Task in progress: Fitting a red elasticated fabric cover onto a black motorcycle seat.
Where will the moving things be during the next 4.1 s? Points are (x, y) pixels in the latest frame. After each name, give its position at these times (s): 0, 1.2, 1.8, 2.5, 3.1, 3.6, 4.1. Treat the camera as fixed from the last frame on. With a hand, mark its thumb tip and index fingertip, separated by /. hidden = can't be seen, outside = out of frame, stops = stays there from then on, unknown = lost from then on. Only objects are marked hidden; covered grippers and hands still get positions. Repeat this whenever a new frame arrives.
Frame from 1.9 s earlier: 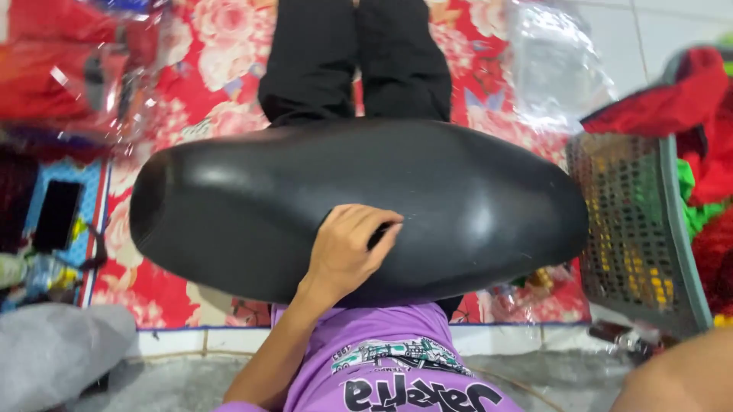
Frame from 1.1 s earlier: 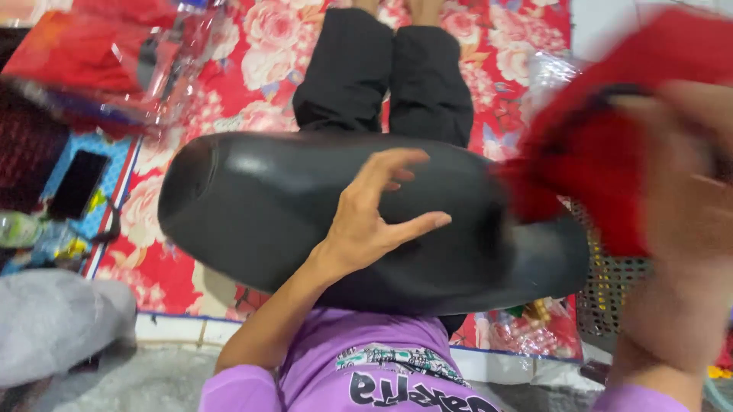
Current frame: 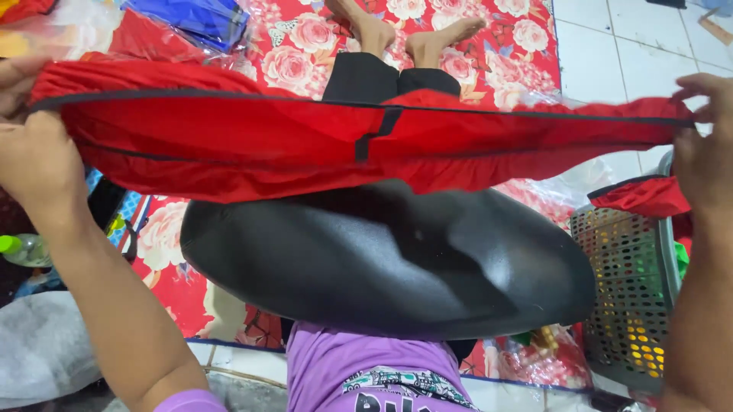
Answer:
red elasticated seat cover: (361, 135) (414, 155) (439, 199) (431, 201) (430, 194) (424, 194) (423, 195)
right hand: (675, 119)/(674, 87) (711, 247)/(713, 230) (530, 258)/(529, 245) (462, 231)/(460, 225) (457, 237)/(461, 233) (464, 231)/(464, 225) (456, 237)/(455, 231)

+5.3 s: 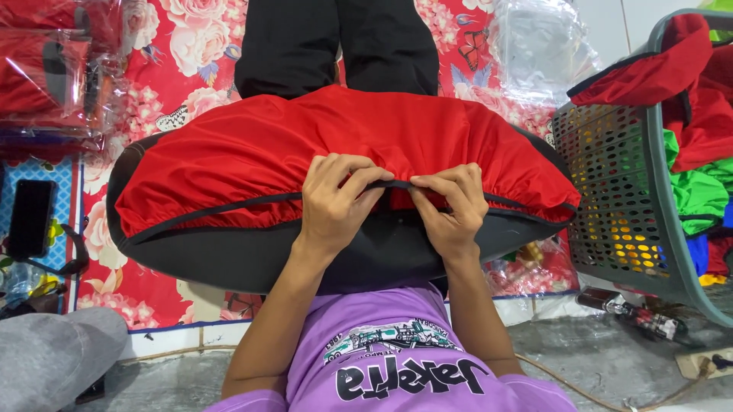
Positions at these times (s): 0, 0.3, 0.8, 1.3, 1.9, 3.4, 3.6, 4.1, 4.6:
red elasticated seat cover: (349, 143) (351, 142) (350, 142) (358, 143) (360, 141) (368, 146) (370, 146) (364, 146) (363, 145)
left hand: (382, 168)/(386, 172) (392, 179)/(392, 176) (383, 170)/(382, 185) (377, 165)/(373, 194) (397, 198)/(395, 204) (372, 172)/(380, 180) (374, 172)/(382, 176) (381, 163)/(375, 183) (381, 163)/(374, 182)
right hand: (413, 179)/(413, 177) (400, 191)/(412, 178) (409, 186)/(404, 183) (412, 185)/(407, 193) (423, 175)/(427, 182) (446, 169)/(448, 168) (444, 169)/(446, 167) (431, 165)/(428, 181) (433, 167)/(431, 190)

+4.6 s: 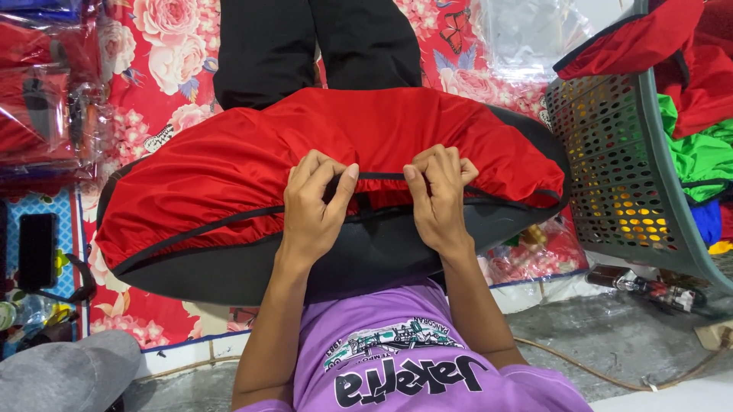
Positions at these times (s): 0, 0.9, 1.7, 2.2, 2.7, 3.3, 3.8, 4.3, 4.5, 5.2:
red elasticated seat cover: (334, 149) (333, 152) (332, 149) (333, 147) (330, 150) (323, 149) (313, 153) (307, 153) (304, 152) (297, 156)
left hand: (354, 165)/(351, 184) (385, 181)/(401, 178) (337, 164)/(342, 162) (365, 169)/(368, 173) (357, 171)/(356, 195) (343, 171)/(367, 168) (372, 170)/(382, 177) (344, 163)/(344, 161) stops
right hand: (409, 163)/(411, 186) (407, 174)/(407, 183) (436, 171)/(436, 171) (426, 173)/(423, 184) (426, 170)/(430, 202) (434, 167)/(424, 166) (424, 168)/(418, 185) (440, 164)/(440, 170) (439, 166)/(442, 170) (446, 167)/(447, 169)

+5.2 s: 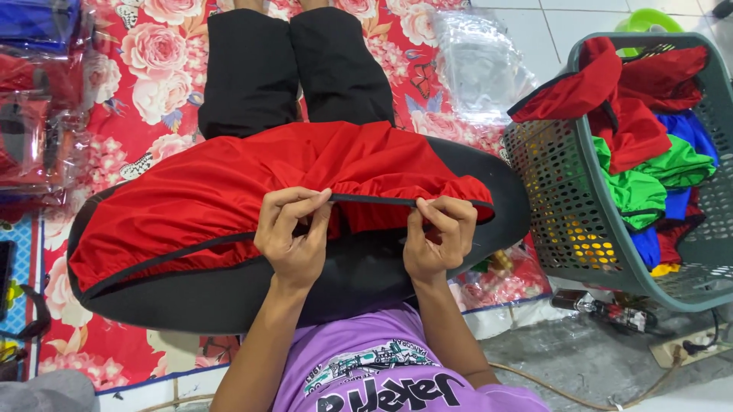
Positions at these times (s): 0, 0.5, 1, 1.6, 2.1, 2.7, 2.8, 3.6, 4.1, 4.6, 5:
left hand: (328, 189)/(327, 189) (337, 186)/(341, 188) (341, 197)/(338, 218) (328, 191)/(345, 186) (361, 208)/(376, 214) (332, 194)/(339, 200) (330, 193)/(336, 196) (313, 188)/(317, 188) (339, 192)/(347, 185) (335, 211)/(339, 221) (348, 215)/(347, 207)
right hand: (421, 195)/(422, 197) (412, 194)/(406, 188) (418, 207)/(414, 225) (417, 189)/(416, 190) (398, 206)/(392, 216) (408, 193)/(407, 191) (408, 195)/(406, 193) (431, 205)/(432, 210) (406, 195)/(408, 192) (402, 196)/(404, 230) (402, 215)/(404, 215)

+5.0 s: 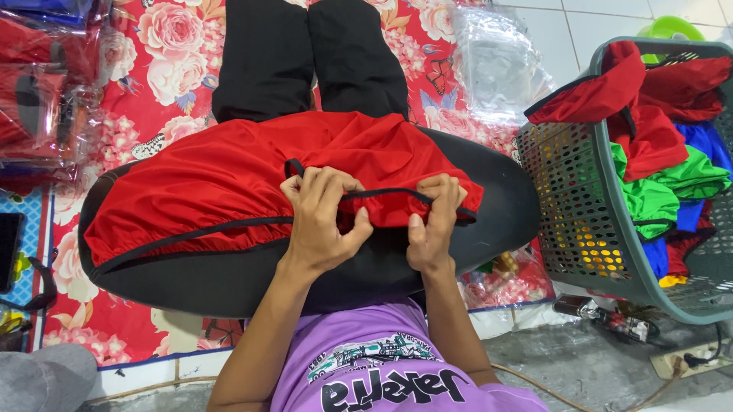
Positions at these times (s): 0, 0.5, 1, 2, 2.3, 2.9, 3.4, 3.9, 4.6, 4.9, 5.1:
left hand: (361, 206)/(361, 198) (336, 188)/(350, 201) (379, 199)/(387, 211) (352, 189)/(352, 196) (357, 192)/(355, 201) (357, 192)/(356, 201) (361, 189)/(362, 189) (366, 193)/(360, 213) (386, 208)/(383, 195) (359, 191)/(372, 199) (381, 207)/(389, 204)
right hand: (416, 208)/(417, 209) (421, 190)/(419, 196) (402, 198)/(404, 215) (418, 194)/(416, 197) (433, 193)/(433, 199) (436, 193)/(440, 202) (430, 188)/(433, 191) (402, 199)/(406, 215) (410, 206)/(405, 205) (422, 192)/(420, 190) (420, 193)/(422, 205)

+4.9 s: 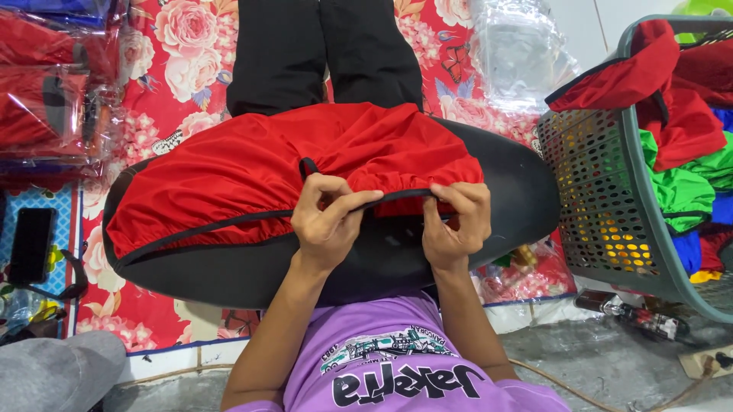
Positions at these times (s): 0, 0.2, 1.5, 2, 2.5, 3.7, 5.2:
left hand: (368, 184)/(381, 193) (390, 200)/(397, 197) (360, 181)/(364, 187) (350, 173)/(355, 176) (354, 174)/(357, 178) (371, 187)/(363, 210) (371, 188)/(364, 211)
right hand: (433, 184)/(431, 183) (431, 186)/(433, 198) (424, 186)/(420, 186) (463, 192)/(465, 196) (460, 191)/(463, 193) (425, 184)/(429, 217) (427, 186)/(432, 220)

